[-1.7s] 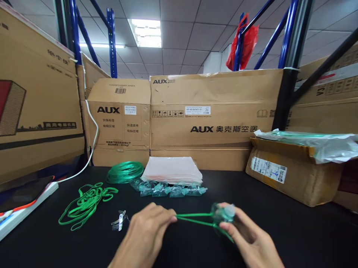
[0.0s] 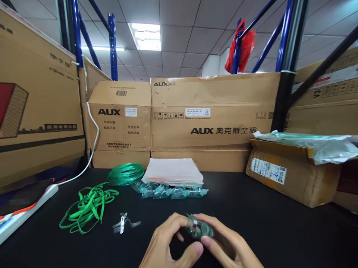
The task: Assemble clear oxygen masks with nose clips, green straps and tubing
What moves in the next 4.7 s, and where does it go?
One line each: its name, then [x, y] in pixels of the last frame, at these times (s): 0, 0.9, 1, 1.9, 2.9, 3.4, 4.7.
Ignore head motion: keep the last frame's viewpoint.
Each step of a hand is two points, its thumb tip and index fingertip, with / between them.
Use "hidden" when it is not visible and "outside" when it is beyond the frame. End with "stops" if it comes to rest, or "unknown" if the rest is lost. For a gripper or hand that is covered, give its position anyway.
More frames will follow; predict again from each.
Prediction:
clear oxygen mask with green strap: [200, 229] [201, 236] [202, 238] [206, 237] [217, 204] [216, 192] [191, 189]
left hand: [197, 242]/[196, 238] [194, 240]/[199, 237] [194, 242]/[198, 237] [196, 248]/[200, 248] [147, 225]/[154, 218] [196, 197]/[193, 185] [190, 198]/[189, 190]

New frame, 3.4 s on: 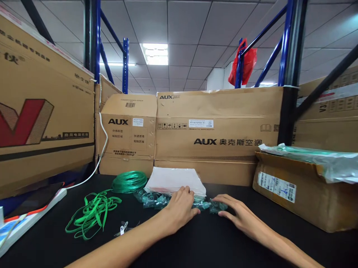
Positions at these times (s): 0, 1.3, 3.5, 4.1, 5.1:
clear oxygen mask with green strap: [218, 207] [193, 201] hidden [192, 206] [192, 206]
metal nose clip: [134, 233] [134, 233] [134, 233] [134, 233] [151, 247]
left hand: [198, 211]/[195, 198] [191, 212]/[191, 202] [173, 220]/[177, 215] [150, 203]/[150, 208] [151, 241]/[158, 248]
right hand: [218, 209]/[210, 202] [199, 205]/[193, 202] [211, 237]/[210, 230] [200, 211]/[199, 208] unknown

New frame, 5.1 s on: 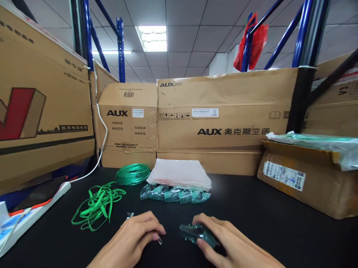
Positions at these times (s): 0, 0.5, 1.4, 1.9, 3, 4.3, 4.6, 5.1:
clear oxygen mask: [191, 225] [196, 230] [197, 234] [196, 230] [198, 224] [195, 215] [195, 226] [194, 229]
metal nose clip: [159, 239] [151, 230] [149, 233] [150, 238] hidden hidden hidden hidden
metal nose clip: hidden hidden [129, 228] [171, 198] [185, 206] [188, 207] [193, 215] [197, 217]
left hand: [158, 232]/[166, 238] [152, 231]/[161, 221] [148, 225]/[147, 231] [173, 202]/[175, 199] [195, 207]/[196, 204] [192, 196]/[191, 208] [196, 204]/[196, 216] [197, 206]/[196, 223]

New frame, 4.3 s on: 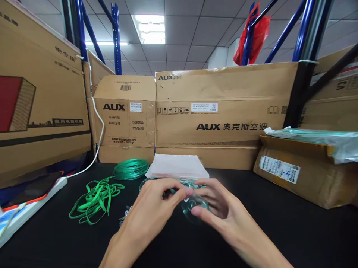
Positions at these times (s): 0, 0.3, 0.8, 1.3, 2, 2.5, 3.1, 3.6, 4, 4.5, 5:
clear oxygen mask: [194, 207] [194, 217] [193, 219] [194, 216] [193, 214] [194, 214] [198, 215] [198, 212] [203, 214] [202, 217] [206, 217]
metal nose clip: [187, 199] [193, 206] [197, 208] [194, 213] [195, 218] [196, 217] [201, 229] [201, 225] [205, 227] [202, 231] [205, 226]
left hand: [192, 188]/[191, 200] [196, 196]/[195, 207] [197, 197]/[195, 214] [196, 219]/[197, 211] [195, 223]/[192, 222] [193, 220]/[193, 222] [193, 225]/[199, 234] [192, 215]/[201, 228] [188, 212]/[203, 227] [190, 214]/[200, 230] [187, 211]/[203, 229]
right hand: [191, 204]/[193, 188] [193, 203]/[195, 204] [191, 209]/[198, 210] [197, 214]/[205, 214] [198, 212]/[205, 219] [197, 211]/[190, 199] [202, 221]/[209, 235] [203, 215]/[211, 224] [203, 213]/[213, 230] [203, 214]/[212, 213] [200, 215]/[201, 203]

